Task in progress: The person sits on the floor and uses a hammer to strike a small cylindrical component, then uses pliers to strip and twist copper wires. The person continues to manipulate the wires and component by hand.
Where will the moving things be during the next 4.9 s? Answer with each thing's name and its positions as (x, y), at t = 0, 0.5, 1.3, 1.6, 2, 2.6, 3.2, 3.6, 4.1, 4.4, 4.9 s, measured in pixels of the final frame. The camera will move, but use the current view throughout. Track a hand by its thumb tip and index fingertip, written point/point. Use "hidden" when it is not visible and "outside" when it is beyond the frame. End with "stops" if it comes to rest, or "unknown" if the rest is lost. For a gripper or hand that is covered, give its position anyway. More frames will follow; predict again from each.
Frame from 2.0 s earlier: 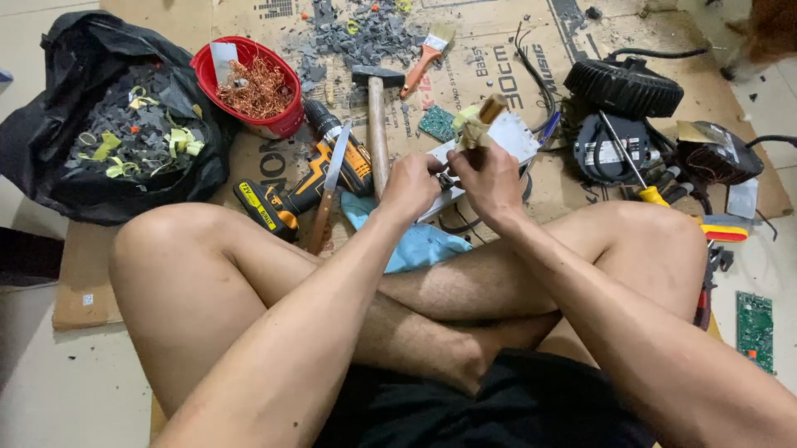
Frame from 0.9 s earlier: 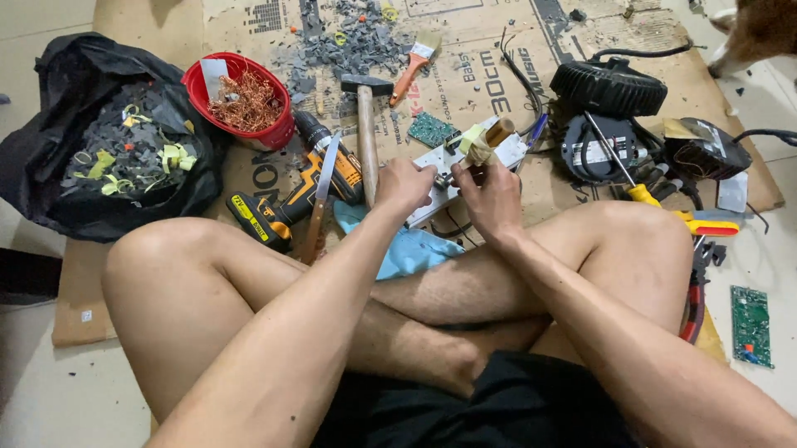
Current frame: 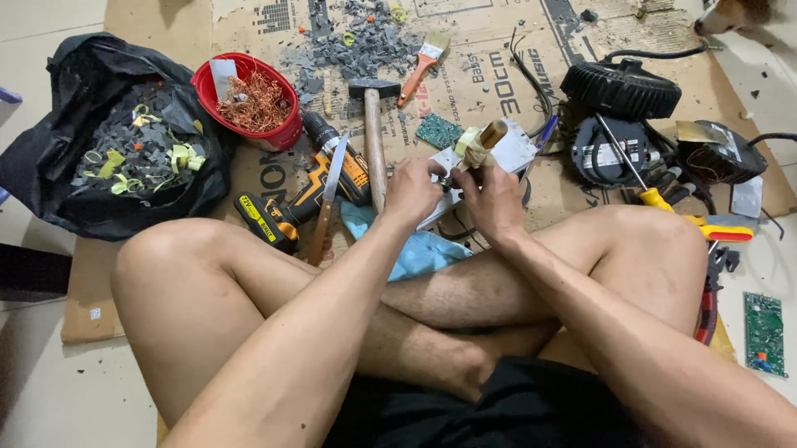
wooden-handled hammer: (375, 149) (375, 149) (372, 151) (372, 151) (371, 152) (372, 154) (375, 164) (398, 182) (392, 219) (403, 212) (420, 217)
chisel wrapped with yellowish cloth: (477, 148) (462, 155) (471, 153) (470, 153) (469, 154) (467, 155) (458, 161) stops
left hand: (431, 187)/(443, 174) (423, 187)/(435, 170) (384, 172)/(366, 160) (383, 170)/(366, 160) (384, 172)/(365, 161) (381, 170)/(364, 158) (391, 178)/(387, 178) (428, 134)/(426, 169) (424, 185)/(417, 221) (433, 185)/(414, 202) (446, 189)/(436, 197)
right hand: (457, 167)/(457, 182) (447, 176)/(458, 179) (453, 171)/(463, 182) (453, 171)/(462, 183) (450, 171)/(460, 188) (450, 176)/(461, 189) (445, 183)/(462, 193) (447, 185)/(466, 198) (451, 186)/(466, 194) stops

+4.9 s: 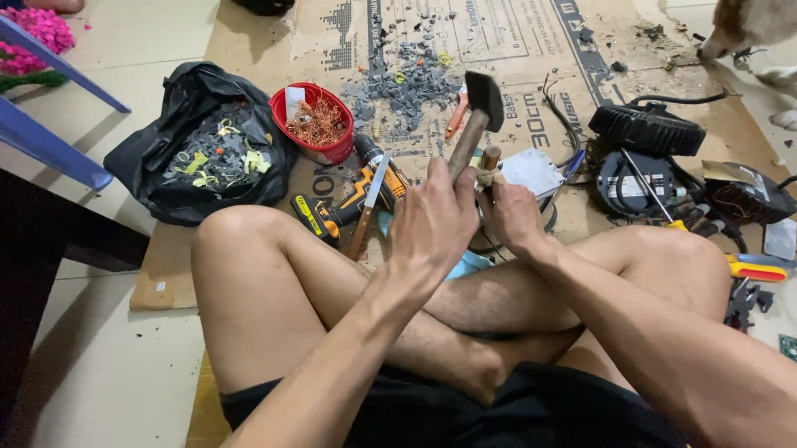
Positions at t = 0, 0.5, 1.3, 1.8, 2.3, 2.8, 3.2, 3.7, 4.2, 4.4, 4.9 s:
wooden-handled hammer: (446, 193) (451, 179) (459, 203) (460, 152) (451, 213) (418, 172) (400, 205) stops
chisel wrapped with yellowish cloth: (488, 174) (489, 177) (494, 179) (491, 185) (489, 190) (525, 167) (536, 173) (520, 170) (527, 175) stops
small copper-wound component: (474, 199) (474, 199) (474, 199) (474, 199) (474, 199) (474, 199) (498, 201) (465, 205) (479, 202) stops
left hand: (468, 175)/(461, 186) (473, 155)/(459, 168) (487, 191)/(464, 202) (508, 113)/(483, 137) (479, 201)/(463, 210) (442, 162)/(424, 164) (493, 195)/(478, 180) (469, 212)/(463, 199) (483, 211)/(477, 199) (490, 216)/(480, 201) (483, 214)/(477, 202)
right hand: (481, 193)/(492, 206) (488, 195)/(496, 208) (489, 197)/(498, 209) (492, 197)/(497, 210) (482, 203)/(493, 199) (497, 186)/(505, 200) (503, 182)/(502, 196) (518, 186)/(514, 195) (477, 194)/(482, 210) (484, 194)/(481, 205) (477, 206)/(479, 219)

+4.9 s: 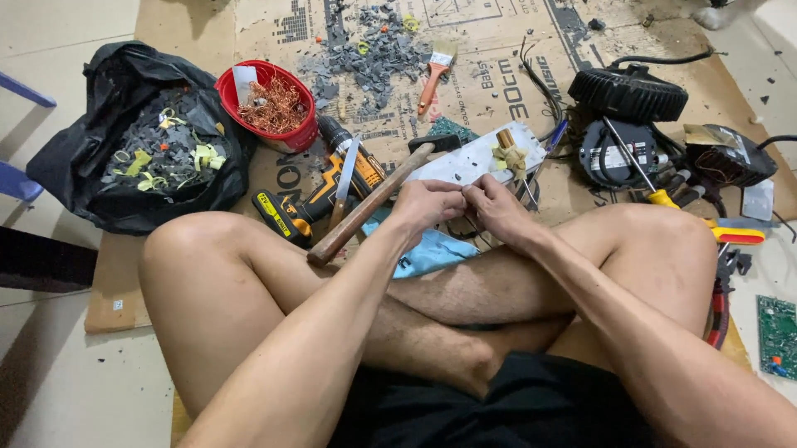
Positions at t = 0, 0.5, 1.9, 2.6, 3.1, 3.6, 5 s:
left hand: (467, 204)/(459, 189) (460, 199)/(460, 191) (466, 191)/(452, 197) (449, 192)/(447, 194) (460, 203)/(457, 188) (463, 208)/(459, 205) (475, 215)/(461, 214)
right hand: (459, 194)/(462, 208) (468, 185)/(467, 198) (469, 183)/(467, 186) (459, 187)/(457, 185) (464, 201)/(463, 186) (459, 197)/(456, 210) (464, 199)/(463, 210)

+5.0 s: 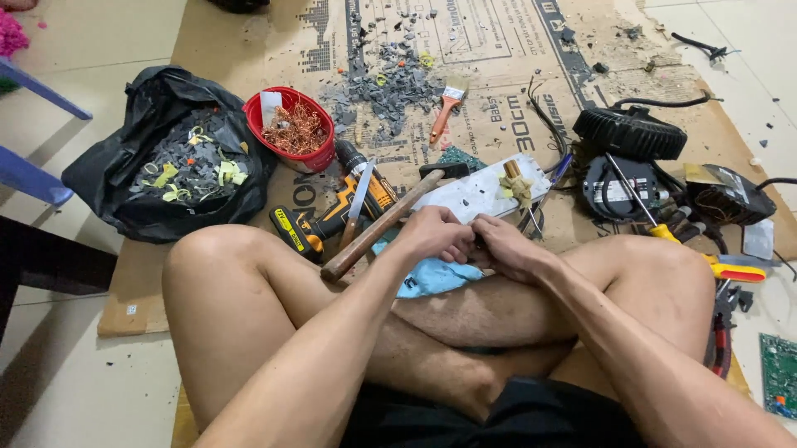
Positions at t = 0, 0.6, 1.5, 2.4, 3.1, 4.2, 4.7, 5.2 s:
left hand: (481, 241)/(466, 240) (479, 235)/(464, 227) (476, 226)/(461, 227) (466, 248)/(464, 235) (466, 256)/(463, 241) (489, 236)/(473, 237) (471, 232)/(469, 224) (466, 222)/(466, 220)
right hand: (470, 226)/(469, 236) (473, 213)/(472, 219) (474, 205)/(472, 211) (464, 236)/(466, 242) (467, 237)/(464, 242) (478, 230)/(476, 236) (478, 222)/(483, 229) (480, 211)/(490, 218)

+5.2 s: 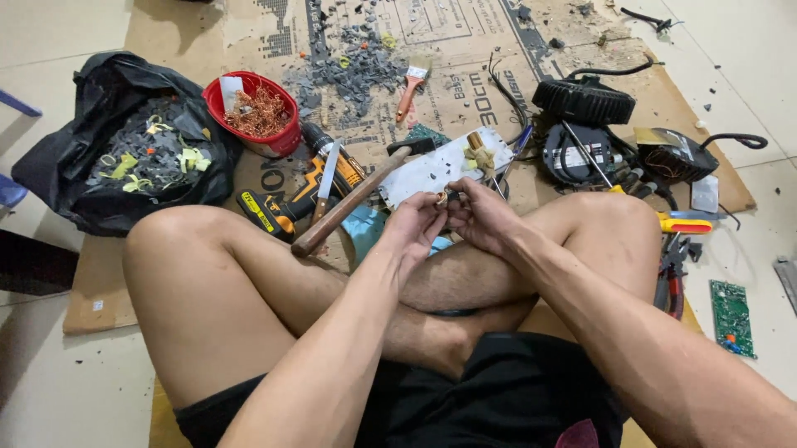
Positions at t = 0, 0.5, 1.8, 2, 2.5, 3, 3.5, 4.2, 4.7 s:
small copper-wound component: (447, 198) (445, 196) (439, 199) (440, 198) (443, 206) (435, 210) (442, 206) (441, 202) (427, 221)
left hand: (435, 196)/(436, 195) (442, 198)/(435, 191) (439, 209)/(436, 194) (443, 209)/(434, 202) (442, 212)/(436, 207) (431, 210)/(431, 209) (442, 204)/(430, 208) (434, 197)/(434, 201) (423, 237)/(420, 224)
right hand: (447, 182)/(457, 189) (441, 173)/(449, 188) (438, 177)/(443, 190) (436, 181)/(443, 195) (437, 192)/(445, 198) (434, 198)/(441, 209) (440, 192)/(448, 202) (457, 190)/(462, 193) (427, 214)/(430, 211)

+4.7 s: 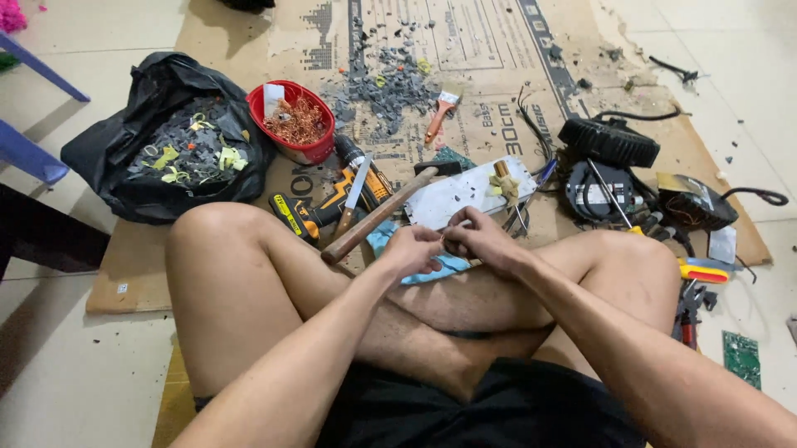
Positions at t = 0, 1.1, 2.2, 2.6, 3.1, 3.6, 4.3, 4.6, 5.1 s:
small copper-wound component: (443, 238) (455, 223) (450, 228) (453, 231) (456, 220) stops
left hand: (439, 252)/(436, 240) (455, 223)/(447, 215) (443, 228)/(444, 223) (448, 224)/(445, 226) (449, 212)/(444, 214) (449, 223)/(450, 219) (443, 219)/(445, 216) (450, 220)/(446, 217) (450, 216)/(445, 213)
right hand: (444, 231)/(448, 228) (453, 227)/(452, 228) (454, 231)/(451, 218) (455, 227)/(452, 225) (457, 229)/(454, 219) (456, 221)/(454, 229) stops

